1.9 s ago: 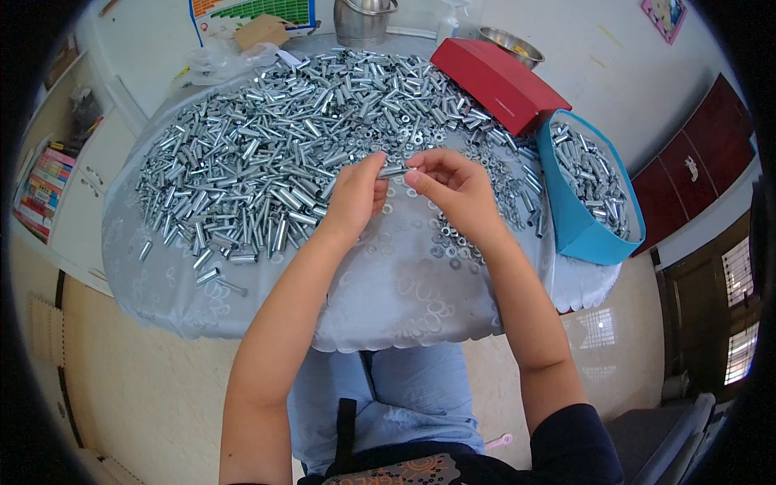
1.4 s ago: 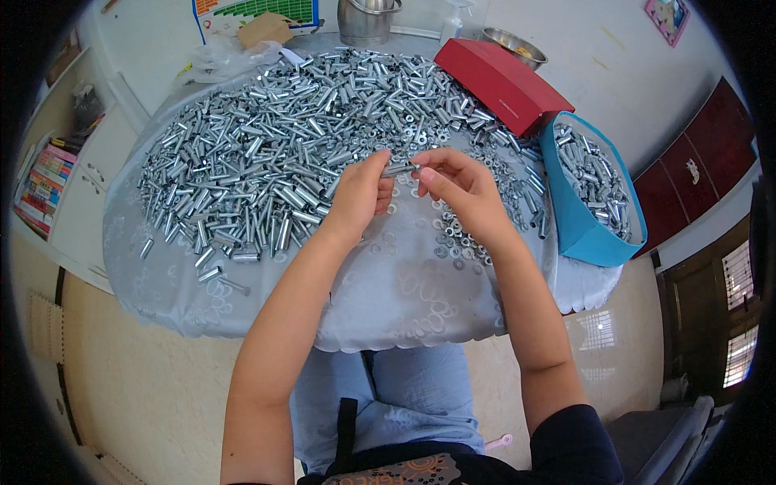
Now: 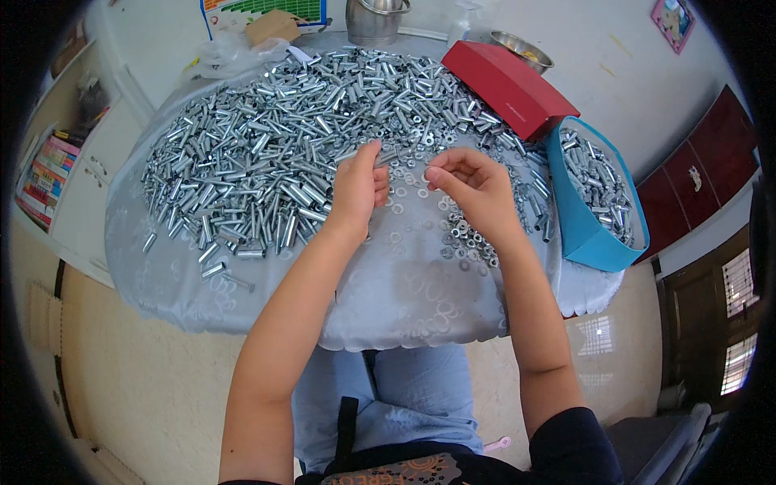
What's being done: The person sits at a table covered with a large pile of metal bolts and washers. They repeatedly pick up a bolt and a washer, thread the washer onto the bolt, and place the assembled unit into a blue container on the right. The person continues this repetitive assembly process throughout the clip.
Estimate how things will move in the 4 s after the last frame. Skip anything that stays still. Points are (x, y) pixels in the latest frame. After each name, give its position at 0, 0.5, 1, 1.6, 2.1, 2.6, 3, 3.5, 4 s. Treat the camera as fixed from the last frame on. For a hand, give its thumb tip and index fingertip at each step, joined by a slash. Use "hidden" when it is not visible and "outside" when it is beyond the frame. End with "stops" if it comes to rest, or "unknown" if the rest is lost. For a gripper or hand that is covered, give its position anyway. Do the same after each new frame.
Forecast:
silver sleeved anchor bolt: (384, 159) (405, 170) (409, 177) (375, 147) (375, 150) (402, 167) (407, 171) (405, 173) (408, 181)
small hex nut: hidden hidden hidden hidden hidden (424, 164) (426, 168) (426, 172) (428, 182)
left hand: (375, 140)/(365, 177) (395, 151)/(380, 185) (402, 157)/(387, 186) (365, 138)/(358, 172) (366, 140)/(357, 174) (385, 152)/(374, 182) (390, 155)/(379, 188) (386, 153)/(388, 193) (393, 159)/(392, 199)
right hand: (432, 175)/(432, 168) (435, 171)/(435, 163) (426, 180)/(428, 171) (383, 251)/(372, 235) (385, 243)/(379, 235) (429, 177)/(426, 161) (427, 175)/(426, 161) (423, 183)/(424, 165) (428, 192)/(430, 181)

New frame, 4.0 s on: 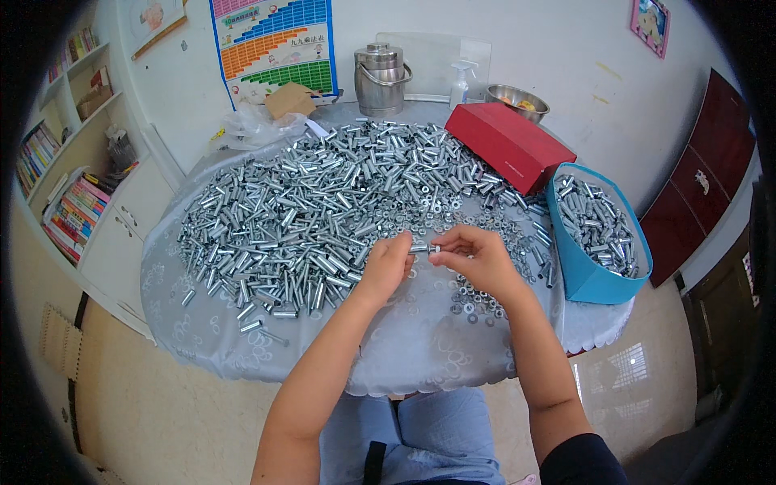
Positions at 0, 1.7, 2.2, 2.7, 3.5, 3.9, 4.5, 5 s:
left hand: (405, 230)/(406, 265) (404, 231)/(392, 257) (407, 232)/(398, 257) (410, 237)/(410, 265) (411, 238)/(412, 269) (411, 238)/(413, 269) (416, 240)/(413, 265) (410, 227)/(410, 263)
right hand: (435, 257)/(437, 247) (437, 258)/(432, 239) (433, 255)/(435, 244) (435, 257)/(439, 254) (432, 264)/(438, 257) (430, 267)/(437, 260) (427, 266)/(436, 259) (433, 253)/(443, 275)

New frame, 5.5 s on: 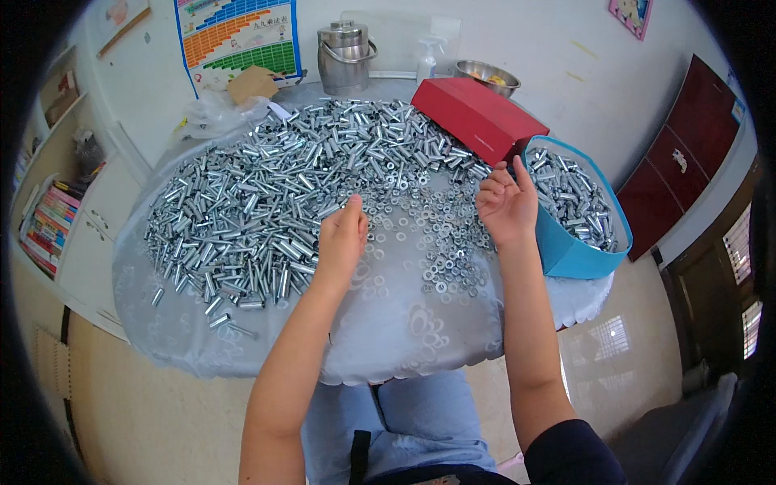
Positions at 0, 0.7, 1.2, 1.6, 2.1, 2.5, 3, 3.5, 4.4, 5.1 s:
silver threaded bolt: hidden hidden hidden hidden hidden hidden hidden (372, 194) (379, 215) (398, 207)
silver metal sleeve: hidden hidden hidden hidden hidden hidden hidden (396, 229) (391, 242) (422, 204)
left hand: (355, 195)/(356, 232) (357, 197)/(355, 231) (359, 197)/(358, 232) (365, 200)/(365, 235) (362, 205)/(357, 228) (312, 222)/(313, 212) (320, 214)/(319, 208) (371, 200)/(375, 180) (373, 200)/(376, 186) (385, 214)/(383, 205)
right hand: (520, 159)/(508, 166) (458, 176)/(453, 183) (430, 205)/(440, 199) (468, 212)/(497, 205) (473, 212)/(504, 207) (499, 221)/(501, 199) (432, 222)/(433, 197) (400, 241)/(396, 211) (395, 244)/(394, 213) (415, 213)/(424, 185)

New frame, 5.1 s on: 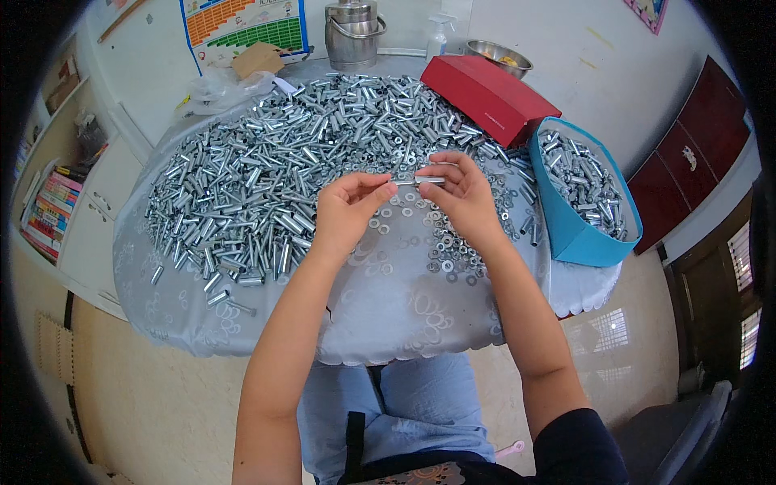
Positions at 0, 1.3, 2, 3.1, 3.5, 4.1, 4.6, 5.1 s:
silver threaded bolt: (404, 182) (392, 199) (351, 179) (357, 180) (360, 180) (368, 186) (387, 203) (386, 203)
silver metal sleeve: (429, 179) (397, 196) (354, 176) (361, 176) (364, 177) (371, 183) (389, 203) (389, 201)
small metal washer: hidden hidden hidden hidden hidden (382, 257) (411, 197) (400, 198)
left hand: (391, 189)/(388, 179) (386, 171)/(390, 213) (344, 163)/(345, 199) (352, 166)/(351, 199) (354, 164)/(356, 199) (363, 171)/(360, 203) (384, 190)/(361, 217) (384, 185)/(365, 216)
right hand: (422, 188)/(432, 160) (411, 192)/(400, 178) (394, 262)/(387, 252) (391, 282)/(388, 268) (390, 282)/(391, 270) (390, 254)/(392, 242) (413, 196)/(414, 188) (404, 205)/(405, 190)

